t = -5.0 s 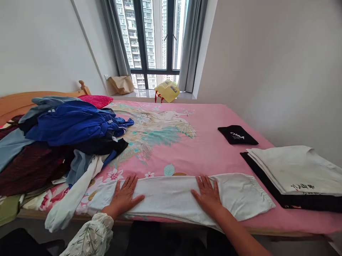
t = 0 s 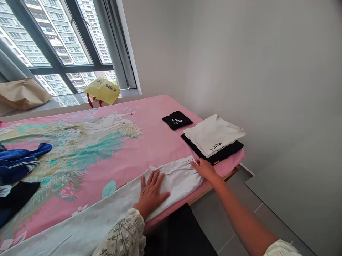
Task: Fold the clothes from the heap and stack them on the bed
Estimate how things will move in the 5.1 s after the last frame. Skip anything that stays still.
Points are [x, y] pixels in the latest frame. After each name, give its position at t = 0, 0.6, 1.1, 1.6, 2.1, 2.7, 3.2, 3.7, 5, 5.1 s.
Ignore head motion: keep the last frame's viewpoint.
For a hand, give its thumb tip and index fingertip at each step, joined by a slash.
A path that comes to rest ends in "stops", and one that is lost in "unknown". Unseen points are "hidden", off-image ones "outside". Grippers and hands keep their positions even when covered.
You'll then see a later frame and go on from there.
light grey sweatpants: [131, 199] [141, 200] [130, 197] [126, 199] [147, 205] [149, 203] [146, 206] [148, 206] stops
left hand: [167, 193]/[164, 175] [154, 168]/[155, 168] [164, 179]/[162, 167] [165, 188]/[160, 172] [134, 225]/[128, 204] outside outside outside [83, 246]/[81, 223] outside/[26, 255]
right hand: [192, 163]/[197, 163] [183, 173]/[178, 168] [179, 172]/[179, 162] [182, 168]/[184, 158] [178, 183]/[178, 170] [179, 186]/[179, 172] stops

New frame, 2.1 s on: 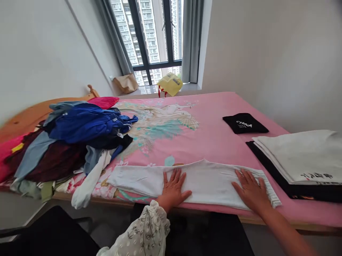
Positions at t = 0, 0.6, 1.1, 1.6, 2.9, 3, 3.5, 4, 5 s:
light grey sweatpants: [195, 184] [196, 185] [194, 185] [195, 185] [195, 184] [195, 184] [194, 183] [188, 177] [210, 176]
left hand: [189, 192]/[185, 174] [113, 178]/[109, 184] [113, 184]/[113, 181] [128, 185]/[125, 173] [155, 182]/[154, 169] [134, 179]/[131, 169] [117, 177]/[115, 178] [149, 161]/[146, 160] [276, 194]/[277, 184]

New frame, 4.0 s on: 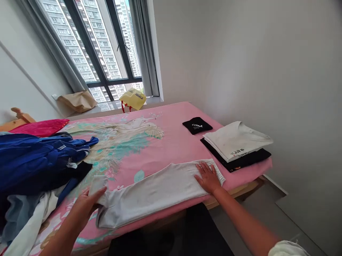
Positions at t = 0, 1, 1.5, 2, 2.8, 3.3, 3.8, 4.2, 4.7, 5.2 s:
light grey sweatpants: [160, 189] [183, 178] [183, 181] [183, 184] stops
left hand: [110, 188]/[107, 188] [219, 177]/[219, 169] [152, 191]/[159, 184] [153, 216]/[147, 198] [151, 222]/[150, 218] [152, 223]/[147, 216] [152, 227]/[149, 221] [151, 224]/[153, 224] [150, 223]/[150, 222] [156, 212]/[159, 227]

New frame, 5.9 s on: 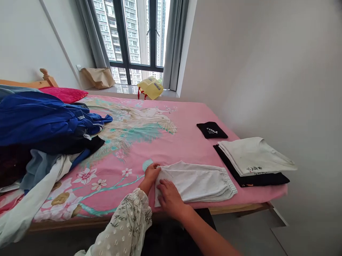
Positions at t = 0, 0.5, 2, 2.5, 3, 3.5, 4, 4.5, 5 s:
left hand: [161, 164]/[160, 166] [171, 181]/[177, 178] [181, 190]/[178, 179] [154, 205]/[150, 199] [166, 191]/[164, 196] [159, 208]/[157, 206] [165, 197]/[166, 204] [166, 198]/[165, 198] [153, 197]/[160, 188]
right hand: [160, 195]/[156, 188] [183, 184]/[178, 179] [226, 186]/[221, 182] [158, 173]/[158, 167] [152, 167]/[158, 169] [152, 169]/[158, 170] [152, 169]/[158, 170] [152, 169]/[158, 169] [183, 175]/[184, 172]

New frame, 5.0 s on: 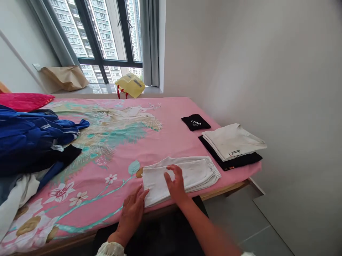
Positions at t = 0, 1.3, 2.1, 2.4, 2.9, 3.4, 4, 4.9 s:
light grey sweatpants: [184, 178] hidden [168, 180] [167, 178] [163, 184] [167, 175] [164, 182] [164, 180]
left hand: [141, 201]/[147, 190] [121, 184]/[121, 182] [125, 175]/[125, 178] [134, 179]/[137, 174] [145, 179]/[142, 169] [161, 179]/[162, 168] [143, 198]/[143, 180] [133, 198]/[141, 190]

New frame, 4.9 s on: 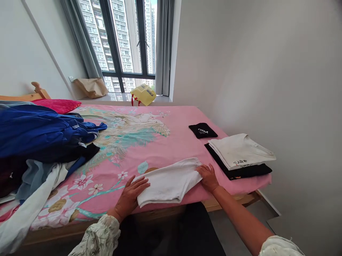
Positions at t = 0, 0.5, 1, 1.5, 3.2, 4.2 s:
light grey sweatpants: [170, 181] [169, 182] [168, 183] [169, 182] [160, 180] [149, 184]
left hand: [143, 192]/[150, 186] [139, 175]/[137, 178] [139, 186]/[138, 186] [139, 185]/[144, 178] [174, 164]/[177, 162] [144, 187]/[141, 176]
right hand: [203, 175]/[196, 171] [199, 156]/[200, 155] [167, 230]/[164, 217] [190, 193]/[187, 188] [179, 170]/[178, 161] [155, 187]/[155, 176]

